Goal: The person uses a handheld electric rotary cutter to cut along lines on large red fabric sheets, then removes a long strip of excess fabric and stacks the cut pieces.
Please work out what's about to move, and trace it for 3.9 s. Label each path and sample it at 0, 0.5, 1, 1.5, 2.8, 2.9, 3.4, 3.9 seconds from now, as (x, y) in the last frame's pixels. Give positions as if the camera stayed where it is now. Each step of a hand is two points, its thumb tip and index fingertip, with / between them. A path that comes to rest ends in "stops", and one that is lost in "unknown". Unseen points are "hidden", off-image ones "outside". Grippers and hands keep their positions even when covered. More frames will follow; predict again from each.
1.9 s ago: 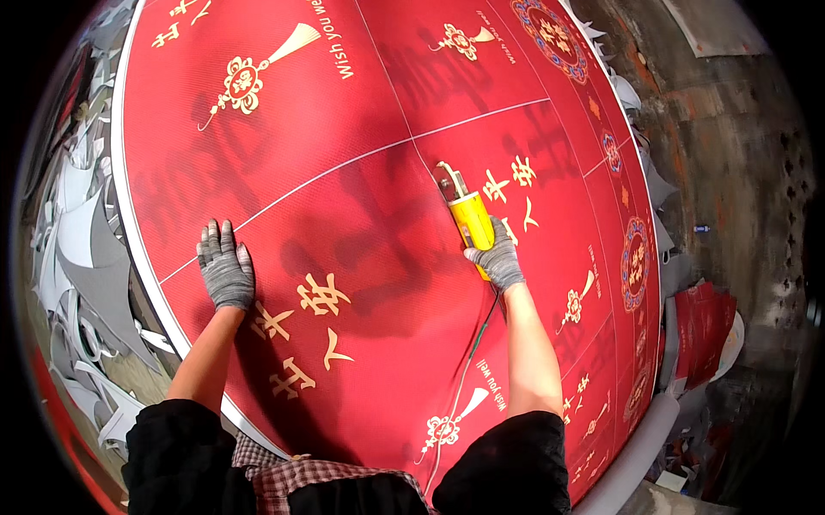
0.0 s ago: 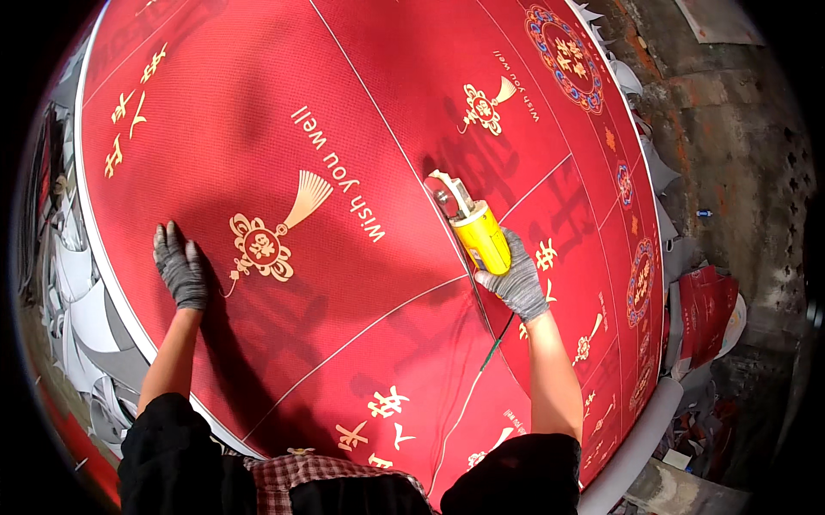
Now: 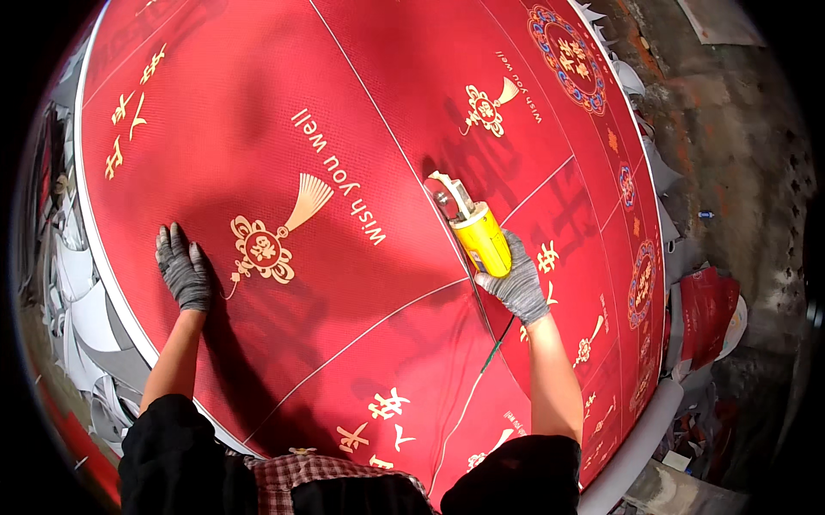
yellow electric rotary cutter: (481, 238) (451, 221) (440, 191) (428, 150) (388, 61) (385, 51) (359, 15) outside
left hand: (187, 242)/(169, 223) (187, 248)/(169, 227) (194, 249)/(175, 228) (200, 247)/(181, 227) (115, 125)/(108, 114) (118, 121)/(112, 113) stops
right hand: (476, 275)/(493, 234) (444, 260)/(467, 218) (430, 232)/(457, 191) (419, 191)/(440, 150) (374, 98)/(408, 61) (368, 87)/(403, 52) (341, 49)/(377, 16) (324, 21)/outside

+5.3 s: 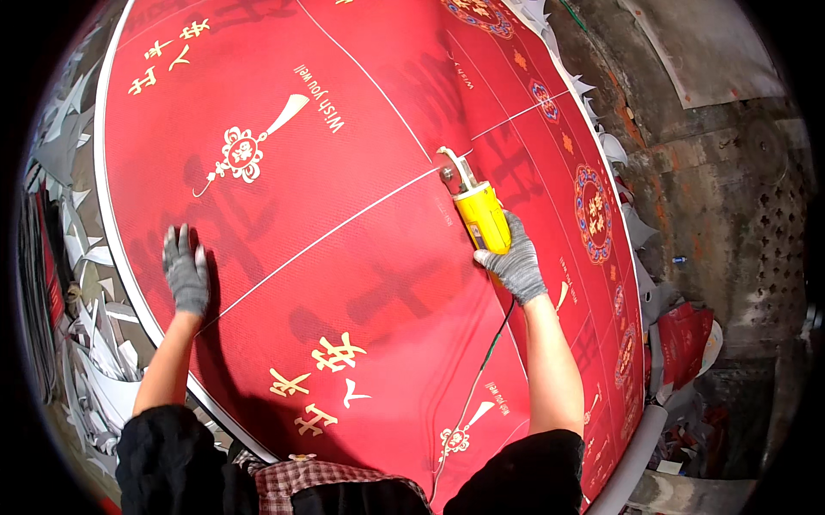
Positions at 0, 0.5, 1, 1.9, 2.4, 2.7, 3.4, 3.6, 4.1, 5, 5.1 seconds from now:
yellow electric rotary cutter: (482, 215) (463, 179) (446, 149) (414, 126) (397, 108) (389, 97) (380, 88) (379, 88) (370, 79) (351, 47) (348, 44)
left hand: (198, 250)/(183, 228) (202, 235)/(188, 213) (204, 233)/(189, 211) (215, 252)/(208, 222) (166, 118)/(163, 100) (167, 118)/(164, 101) (166, 116)/(163, 100) (166, 117)/(163, 101) (167, 122)/(164, 103) (186, 39)/(185, 29) (185, 39)/(185, 30)
right hand: (475, 255)/(499, 215) (455, 219)/(478, 180) (442, 188)/(467, 152) (407, 160)/(437, 126) (390, 137)/(422, 107) (380, 125)/(409, 99) (375, 114)/(399, 91) (374, 112)/(398, 88) (367, 100)/(391, 79) (337, 59)/(362, 48) (336, 56)/(361, 44)

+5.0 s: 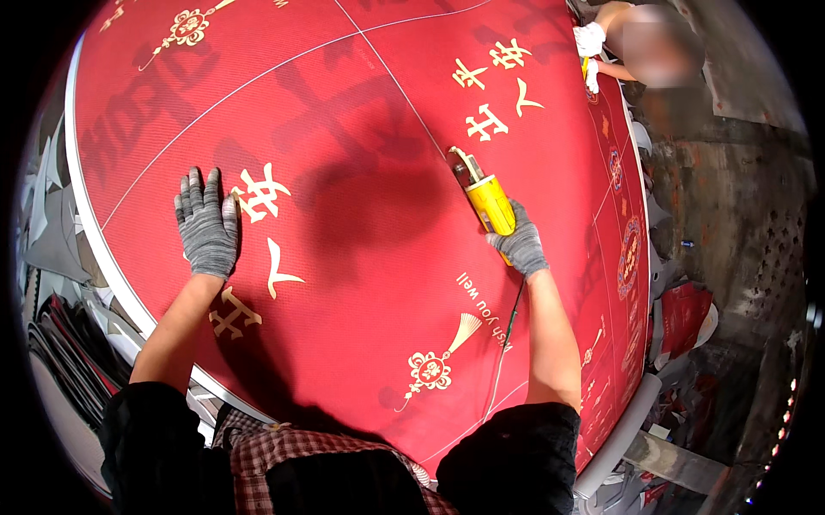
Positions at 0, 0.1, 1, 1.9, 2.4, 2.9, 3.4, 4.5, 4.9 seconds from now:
yellow electric rotary cutter: (490, 205) (485, 195) (442, 117) (392, 37) (366, 8) outside outside outside outside
left hand: (228, 196)/(211, 172) (227, 197)/(211, 172) (231, 198)/(215, 175) (150, 53)/(144, 40) (155, 54)/(150, 43) (157, 57)/(153, 45) (146, 37)/(155, 21) unknown
right hand: (484, 234)/(499, 201) (481, 227)/(497, 193) (437, 149)/(459, 114) (387, 59)/(408, 37) (356, 29)/(379, 12) (335, 1)/outside outside outside outside

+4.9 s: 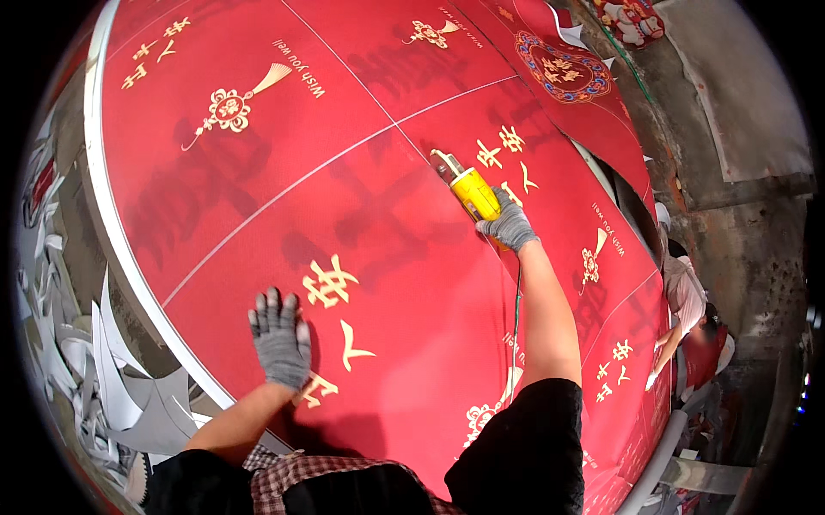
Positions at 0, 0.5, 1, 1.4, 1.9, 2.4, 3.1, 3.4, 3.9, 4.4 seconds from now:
yellow electric rotary cutter: (473, 193) (446, 161) (421, 121) (397, 94) (369, 63) (345, 37) (317, 10) (307, 0) outside outside
left hand: (301, 322)/(287, 293) (194, 155)/(185, 136) (197, 153)/(190, 134) (199, 155)/(191, 137) (198, 155)/(206, 127) (161, 73)/(160, 60) (163, 73)/(161, 61) (166, 78)/(169, 65) (154, 19)/(154, 13) (158, 18)/(157, 13)
right hand: (479, 225)/(492, 187) (448, 191)/(466, 155) (421, 150)/(441, 118) (395, 118)/(413, 90) (363, 83)/(388, 59) (339, 54)/(362, 35) (309, 24)/(330, 8) (299, 13)/outside outside outside

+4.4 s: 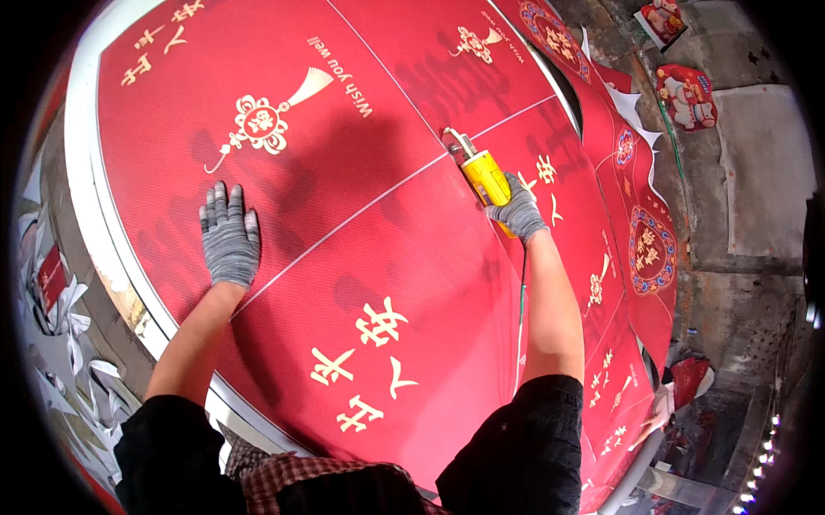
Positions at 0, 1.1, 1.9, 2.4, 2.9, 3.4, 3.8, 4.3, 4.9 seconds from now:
yellow electric rotary cutter: (486, 179) (435, 105) (395, 49) (368, 19) outside outside outside outside (256, 79)
left hand: (248, 213)/(233, 188) (252, 234)/(254, 194) (172, 84)/(168, 68) (173, 89)/(170, 72) (192, 65)/(210, 52) (219, 22)/(232, 11) (220, 23)/(234, 8) (204, 4)/outside (198, 35)/(208, 22)
right hand: (482, 212)/(500, 176) (432, 134)/(455, 104) (392, 72)/(414, 49) (364, 38)/(388, 17) (340, 10)/outside outside outside outside/(284, 14) (236, 84)/(248, 96)

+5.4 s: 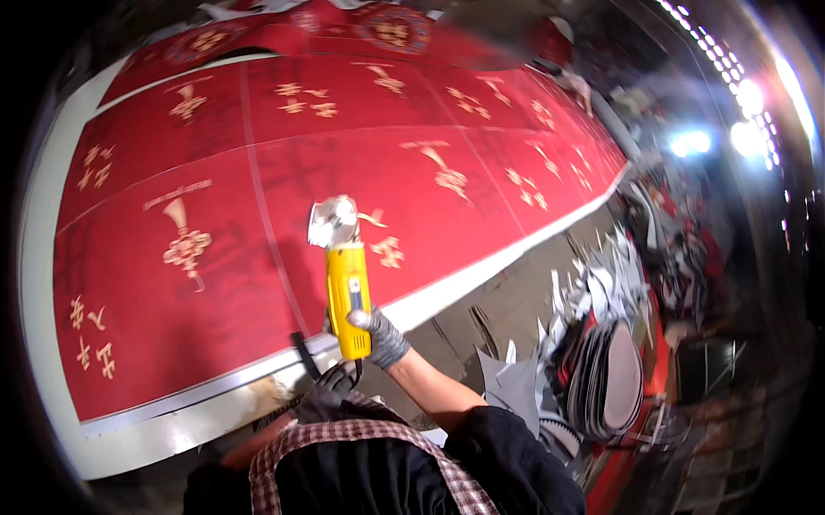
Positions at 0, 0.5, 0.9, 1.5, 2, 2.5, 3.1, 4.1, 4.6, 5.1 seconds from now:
yellow electric rotary cutter: (347, 286) (623, 393) (585, 400) (607, 355) (629, 282) (639, 272) (646, 241) (645, 226) (645, 213) (647, 218)
left hand: (359, 415)/(353, 373) (431, 355)/(421, 345) (502, 302)/(488, 303) (567, 285)/(559, 286) (530, 276)/(523, 281) (587, 232)/(582, 234) (587, 230)/(583, 232) (608, 214)/(604, 216) (610, 203)/(606, 205) (624, 194)/(622, 195)
right hand: (354, 322)/(335, 303) (616, 403)/(607, 389) (586, 391)/(582, 388) (603, 357)/(601, 357) (631, 286)/(625, 284) (639, 271)/(635, 272) (647, 241)/(643, 241) (647, 227)/(644, 228) (646, 213)/(643, 214) (648, 217)/(645, 219)

